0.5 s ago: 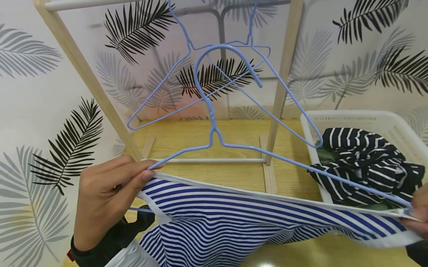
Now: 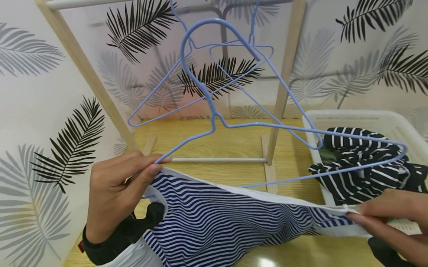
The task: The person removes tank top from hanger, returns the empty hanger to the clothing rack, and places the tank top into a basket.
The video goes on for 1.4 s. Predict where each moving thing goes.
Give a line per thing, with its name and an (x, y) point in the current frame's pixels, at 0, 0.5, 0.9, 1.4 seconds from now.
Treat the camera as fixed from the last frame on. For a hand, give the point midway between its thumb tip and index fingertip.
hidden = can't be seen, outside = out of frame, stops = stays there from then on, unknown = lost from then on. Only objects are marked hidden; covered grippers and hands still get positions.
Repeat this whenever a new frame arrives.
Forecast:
light blue wire hanger: (219, 128) (238, 134) (260, 140) (281, 153)
blue and white striped tank top: (221, 224) (216, 227) (210, 232) (209, 234)
left hand: (166, 161) (176, 164) (191, 170) (204, 173)

